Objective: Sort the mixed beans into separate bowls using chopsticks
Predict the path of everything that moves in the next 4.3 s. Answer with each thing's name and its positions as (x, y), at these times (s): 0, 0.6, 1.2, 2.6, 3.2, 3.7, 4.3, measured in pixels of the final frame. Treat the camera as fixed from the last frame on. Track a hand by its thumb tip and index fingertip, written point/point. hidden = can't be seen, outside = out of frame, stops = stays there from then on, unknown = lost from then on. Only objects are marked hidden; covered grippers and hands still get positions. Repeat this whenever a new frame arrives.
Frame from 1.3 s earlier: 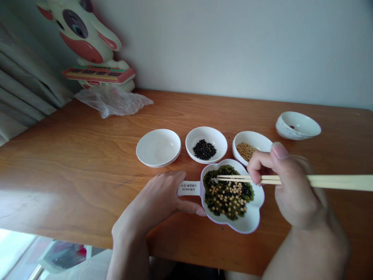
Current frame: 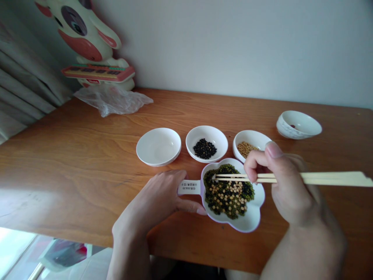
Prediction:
pair of wooden chopsticks: (273, 178) (273, 177) (273, 177) (272, 177) (277, 178) (291, 185) (292, 169)
left hand: (206, 207)/(185, 194) (206, 205)/(185, 194) (207, 210)/(185, 194) (207, 206)/(186, 194) (205, 207)/(185, 194) (201, 202)/(185, 194) (201, 201)/(184, 194)
right hand: (266, 149)/(260, 185) (268, 149)/(260, 184) (268, 148)/(259, 183) (267, 148)/(259, 184) (275, 147)/(262, 186) (359, 152)/(290, 194) (367, 137)/(284, 173)

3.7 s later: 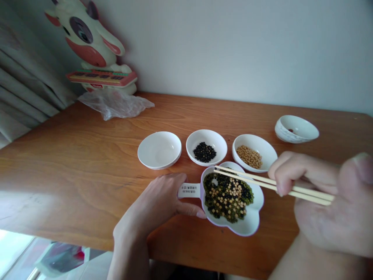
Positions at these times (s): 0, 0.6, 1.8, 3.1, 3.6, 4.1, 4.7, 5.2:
pair of wooden chopsticks: (286, 188) (287, 173) (298, 178) (310, 188) (341, 196) (347, 200) (328, 191) (328, 195)
right hand: (345, 159)/(286, 197) (353, 144)/(280, 177) (295, 146)/(273, 179) (305, 159)/(285, 191) (325, 162)/(307, 195) (340, 164)/(299, 195) (324, 155)/(293, 192) (320, 161)/(298, 197)

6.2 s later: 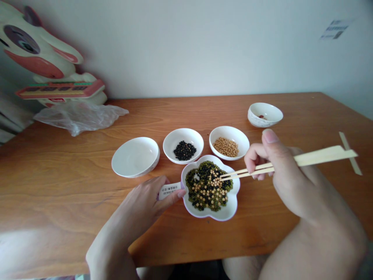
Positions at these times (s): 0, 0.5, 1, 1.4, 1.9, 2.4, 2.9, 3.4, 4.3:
pair of wooden chopsticks: (274, 166) (276, 164) (273, 166) (278, 167) (273, 165) (292, 164) (304, 156) (271, 161) (243, 163)
right hand: (264, 138)/(260, 175) (270, 133)/(261, 174) (262, 137)/(258, 175) (265, 137)/(260, 174) (261, 138)/(258, 173) (317, 124)/(270, 168) (367, 130)/(273, 159) (267, 127)/(248, 172) (236, 133)/(228, 174)

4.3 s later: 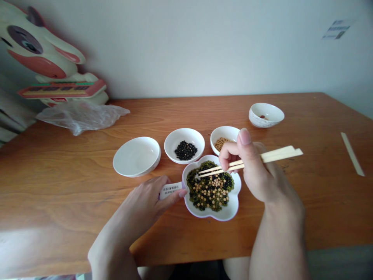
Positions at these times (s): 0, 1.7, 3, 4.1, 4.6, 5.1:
pair of wooden chopsticks: (245, 163) hidden (231, 165) (245, 185) (265, 162) (257, 162)

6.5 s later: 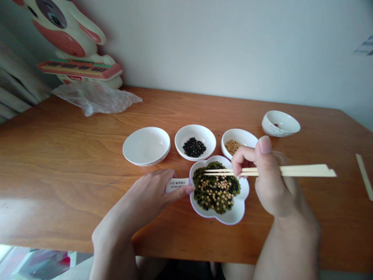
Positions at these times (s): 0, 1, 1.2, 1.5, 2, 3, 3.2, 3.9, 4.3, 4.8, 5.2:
pair of wooden chopsticks: (259, 172) (253, 173) (254, 174) (252, 173) (265, 175) (264, 174) (267, 175) (254, 174) (255, 173) (275, 178) (275, 166)
right hand: (260, 141)/(242, 179) (251, 146)/(237, 179) (251, 145)/(239, 180) (249, 145)/(237, 180) (262, 144)/(247, 180) (265, 144)/(246, 181) (269, 145)/(248, 183) (255, 146)/(239, 181) (257, 145)/(239, 181) (327, 140)/(262, 183) (359, 139)/(263, 167)

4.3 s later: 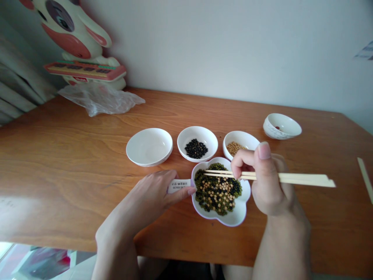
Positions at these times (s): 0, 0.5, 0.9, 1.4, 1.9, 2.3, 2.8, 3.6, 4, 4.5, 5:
pair of wooden chopsticks: (258, 176) (277, 181) (278, 169) (288, 178) (283, 177) (281, 177) (288, 179) (291, 175) (283, 176) (277, 176) (282, 177)
left hand: (183, 191)/(183, 185) (185, 190)/(177, 189) (185, 190)/(179, 187) (184, 189)/(178, 188) (185, 189)/(179, 187) (185, 190)/(179, 187) (185, 190)/(179, 188) (188, 190)/(176, 191) (185, 189)/(179, 187) stops
right hand: (260, 148)/(241, 183) (329, 144)/(265, 186) (360, 144)/(266, 170) (307, 147)/(268, 183) (292, 145)/(263, 181) (286, 147)/(262, 184) (311, 147)/(268, 185) outside/(280, 181) (292, 146)/(262, 182) (279, 146)/(258, 182) (290, 146)/(260, 183)

